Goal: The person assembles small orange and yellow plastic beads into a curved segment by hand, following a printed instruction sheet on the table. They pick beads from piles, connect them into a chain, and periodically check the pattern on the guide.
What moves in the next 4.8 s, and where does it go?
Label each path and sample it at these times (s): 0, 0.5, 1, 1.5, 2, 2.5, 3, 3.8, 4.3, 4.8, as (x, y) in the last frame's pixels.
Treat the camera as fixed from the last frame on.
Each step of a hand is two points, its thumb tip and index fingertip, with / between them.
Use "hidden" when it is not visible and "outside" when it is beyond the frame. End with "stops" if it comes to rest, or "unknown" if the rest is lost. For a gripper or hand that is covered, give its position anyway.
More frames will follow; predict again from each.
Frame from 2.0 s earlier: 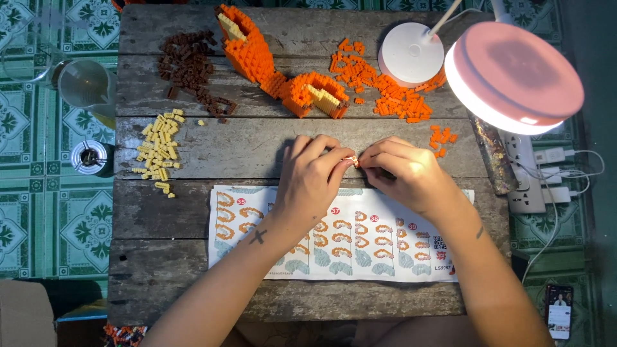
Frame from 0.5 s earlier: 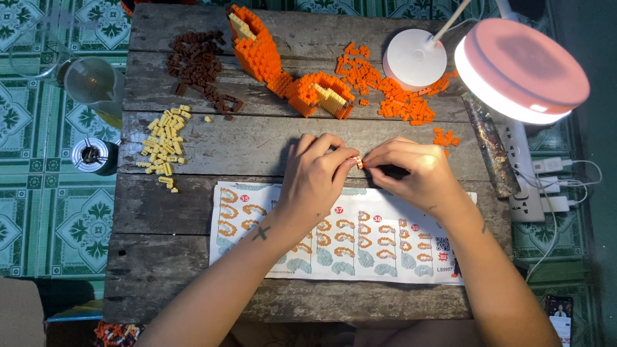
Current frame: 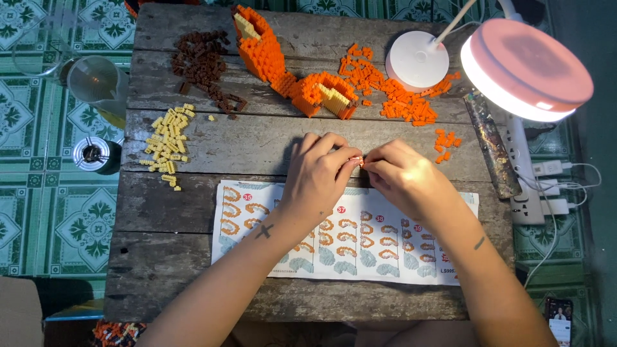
curved orange brick segment: (360, 162) (358, 154) (368, 163) (361, 187) (352, 213) (353, 230) (349, 234) (348, 233) (346, 230) (346, 227)
left hand: (359, 158)/(357, 156) (357, 153)/(357, 150) (363, 162)/(364, 156) (350, 189)/(346, 189) (348, 210)/(348, 207) (346, 231)/(352, 228) (349, 230)/(344, 230) (350, 232)/(343, 232) (349, 232)/(350, 226) (349, 229)/(347, 223)
right hand: (374, 172)/(373, 169) (390, 120)/(393, 109) (389, 118)/(386, 108) (403, 185)/(393, 179) (393, 245)/(391, 226) (389, 256)/(386, 235) (365, 259)/(366, 243) (365, 255)/(361, 238) (389, 127)/(385, 123) (390, 244)/(388, 232)

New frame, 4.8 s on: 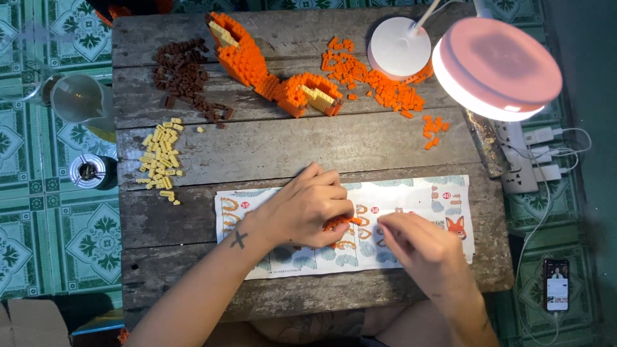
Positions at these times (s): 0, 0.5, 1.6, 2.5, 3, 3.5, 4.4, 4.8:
right hand: (385, 233)/(383, 222) (384, 242)/(383, 228) (368, 239)/(369, 232) (408, 122)/(408, 116) (394, 228)/(388, 211) (372, 249)/(369, 239) (370, 243)/(367, 233) (369, 242)/(366, 232)

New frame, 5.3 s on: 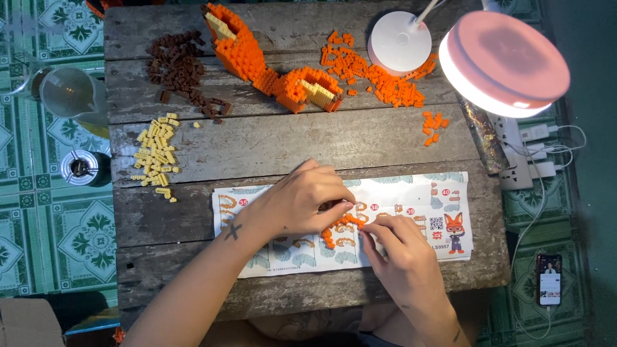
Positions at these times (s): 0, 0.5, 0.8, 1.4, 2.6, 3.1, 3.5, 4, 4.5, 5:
curved orange brick segment: (343, 220) (341, 219) (344, 221) (382, 184) (380, 163) stops
small brown brick: hidden hidden hidden hidden hidden hidden (380, 159) (369, 168) stops
left hand: (346, 208)/(349, 206) (347, 198)/(350, 197) (345, 189)/(347, 185) (309, 155)/(302, 174) (200, 116)/(206, 108) (255, 131)/(257, 123) (369, 164)/(379, 155) (359, 169)/(365, 162) (357, 168)/(361, 159) (356, 168)/(359, 160)
right hand: (364, 240)/(366, 229) (363, 244)/(366, 234) (365, 244)/(366, 222) (404, 208)/(404, 186) (245, 110)/(237, 108) (296, 148)/(294, 132) (388, 170)/(387, 157) (384, 175)/(384, 162) (373, 178)/(371, 165) (372, 176)/(370, 164)

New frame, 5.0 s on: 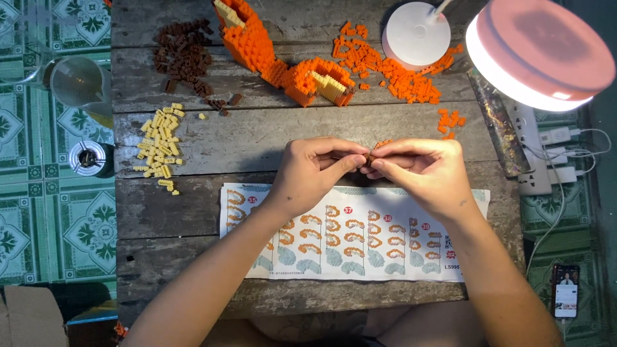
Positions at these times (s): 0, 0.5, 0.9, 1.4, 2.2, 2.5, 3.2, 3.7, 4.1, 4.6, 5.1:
curved orange brick segment: (382, 144) (382, 144) (382, 144) (382, 144) (382, 144) (382, 144) (382, 144) (385, 147) (366, 137) stops
left hand: (360, 158)/(363, 149) (359, 159)/(364, 151) (359, 159)/(365, 151) (359, 159)/(365, 151) (359, 158)/(364, 150) (361, 159)/(367, 152) (363, 163)/(368, 152) (358, 179)/(375, 163) (351, 164)/(357, 158) (352, 161)/(357, 156) (356, 165)/(354, 157)
right hand: (376, 167)/(375, 154) (377, 167)/(376, 155) (376, 167)/(377, 153) (376, 167)/(375, 153) (375, 161)/(375, 147) (374, 161)/(375, 150) (383, 155)/(381, 143) (403, 141)/(410, 132) (379, 166)/(379, 157) (378, 175)/(377, 170) (371, 168)/(372, 168)

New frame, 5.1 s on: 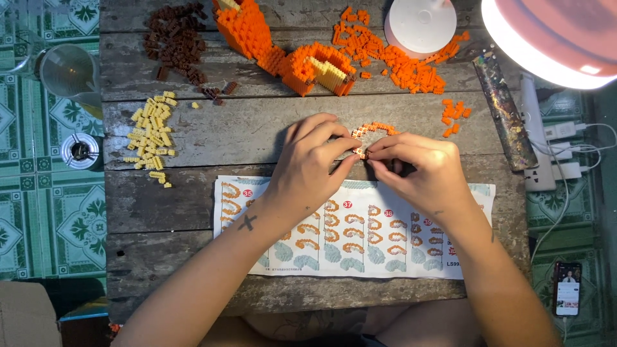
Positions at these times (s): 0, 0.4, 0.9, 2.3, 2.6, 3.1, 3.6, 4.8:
curved orange brick segment: (371, 128) (372, 128) (371, 128) (372, 124) (364, 109) (365, 105) (366, 112) (367, 112)
left hand: (359, 156)/(358, 147) (359, 156)/(358, 147) (358, 156)/(358, 148) (355, 152)/(359, 118) (346, 139)/(349, 103) (348, 141)/(347, 107) (352, 139)/(350, 114) (354, 140)/(353, 115)
right hand: (375, 159)/(377, 158) (374, 160)/(377, 159) (375, 164)/(373, 164) (403, 108)/(407, 94) (403, 111)/(400, 99) (402, 116)/(402, 103) (369, 129)/(369, 133) (361, 133)/(369, 137)

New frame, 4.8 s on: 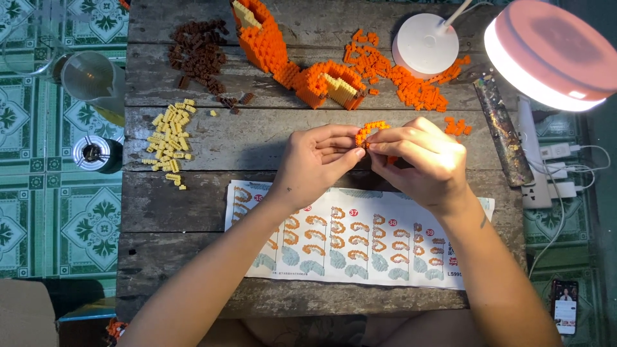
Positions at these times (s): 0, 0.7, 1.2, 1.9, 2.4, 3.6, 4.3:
right hand: (367, 146)/(375, 149) (368, 146)/(374, 149) (369, 145)/(375, 149) (367, 148)/(373, 153) (367, 150)/(367, 149) (465, 154)/(458, 140) (460, 157)/(456, 134)

